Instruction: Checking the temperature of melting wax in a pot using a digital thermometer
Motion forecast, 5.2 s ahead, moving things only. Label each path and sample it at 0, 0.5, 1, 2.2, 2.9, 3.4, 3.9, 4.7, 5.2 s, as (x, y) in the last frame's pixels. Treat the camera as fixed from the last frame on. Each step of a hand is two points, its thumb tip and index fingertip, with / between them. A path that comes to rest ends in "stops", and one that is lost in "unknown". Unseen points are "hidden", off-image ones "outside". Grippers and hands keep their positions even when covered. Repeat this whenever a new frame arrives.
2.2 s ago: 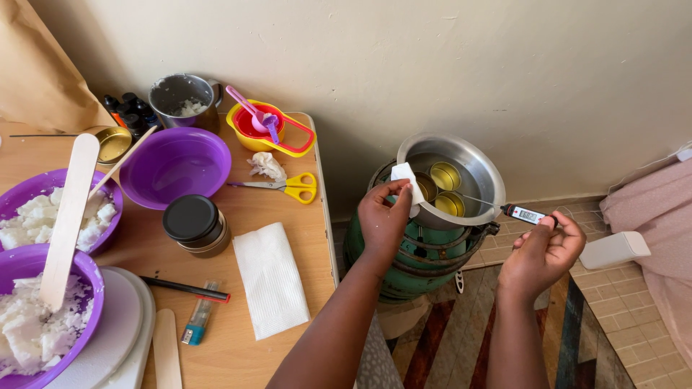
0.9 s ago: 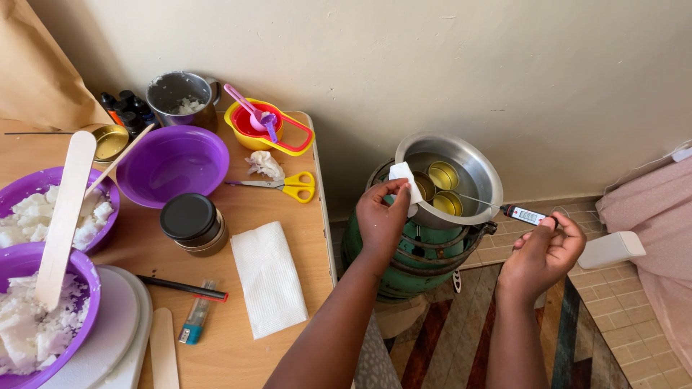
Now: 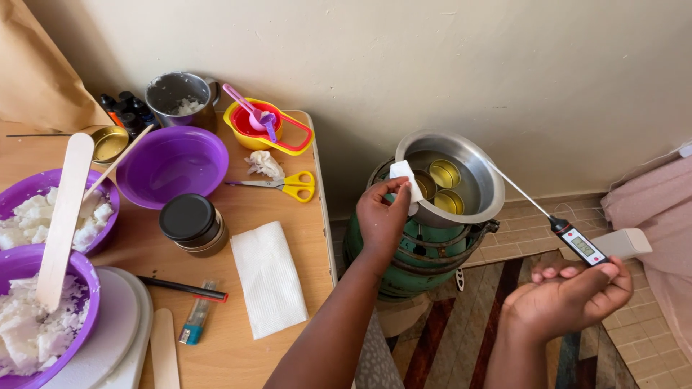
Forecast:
digital probe thermometer: (562, 229) (367, 232) (337, 249) (343, 252) (335, 261) (362, 260) (533, 207) (509, 206) (510, 206)
right hand: (609, 271)/(605, 264) (419, 243)/(412, 234) (394, 253)/(385, 243) (393, 263)/(388, 252) (382, 275)/(379, 261) (413, 270)/(406, 256) (585, 227)/(586, 222) (553, 217)/(556, 214) (552, 219)/(556, 215)

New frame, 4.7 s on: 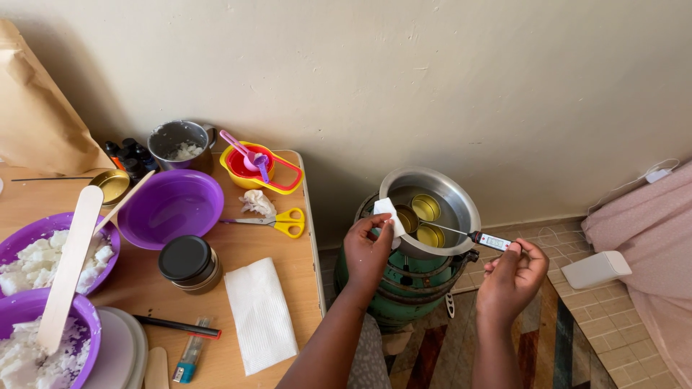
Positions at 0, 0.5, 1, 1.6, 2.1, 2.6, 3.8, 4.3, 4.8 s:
right hand: (516, 248)/(518, 245) (515, 249)/(519, 245) (513, 243)/(516, 240) (511, 244)/(513, 239) (516, 242)/(517, 233) (513, 240)/(514, 231) (514, 244)/(514, 236) stops

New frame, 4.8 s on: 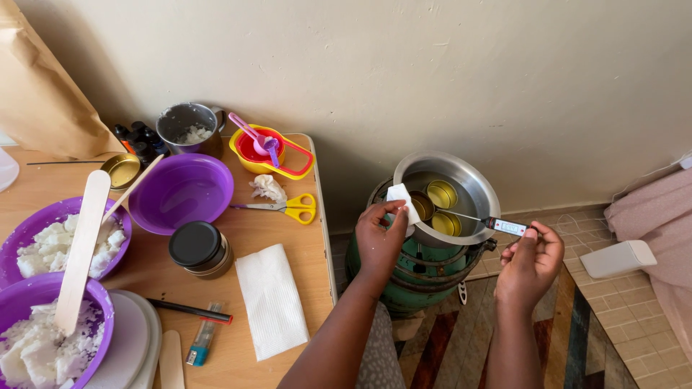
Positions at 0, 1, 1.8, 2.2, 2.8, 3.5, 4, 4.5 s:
small folded white tissue: (402, 201) (402, 202) (402, 202) (402, 202) (363, 198) (400, 198) stops
left hand: (404, 209)/(405, 202) (404, 210)/(404, 202) (403, 210)/(404, 202) (403, 211)/(402, 202) (361, 208)/(340, 191) (391, 208)/(396, 195) (391, 210)/(400, 201) (403, 207)/(402, 201)

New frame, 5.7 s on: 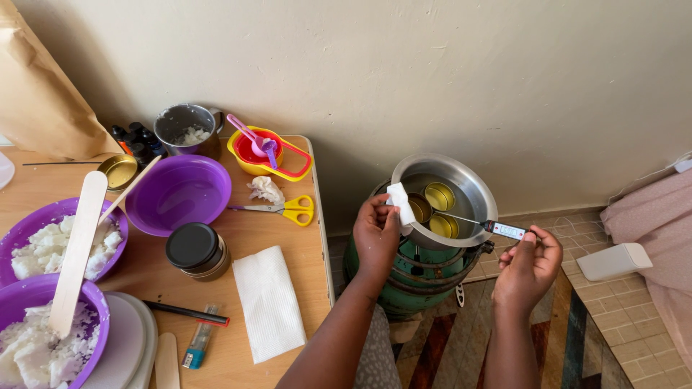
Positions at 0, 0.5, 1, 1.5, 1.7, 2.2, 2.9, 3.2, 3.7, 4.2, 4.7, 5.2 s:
left hand: (394, 210)/(388, 198) (405, 210)/(402, 216) stops

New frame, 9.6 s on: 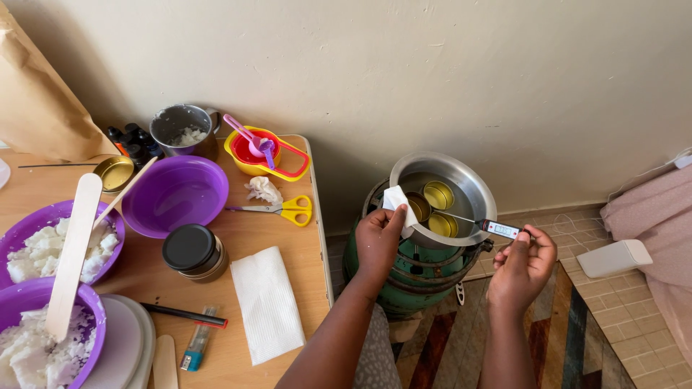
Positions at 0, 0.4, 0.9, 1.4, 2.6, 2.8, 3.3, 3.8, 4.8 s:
left hand: (400, 208)/(403, 224) (400, 208)/(403, 224) (401, 207)/(390, 212) (400, 209)/(400, 217) stops

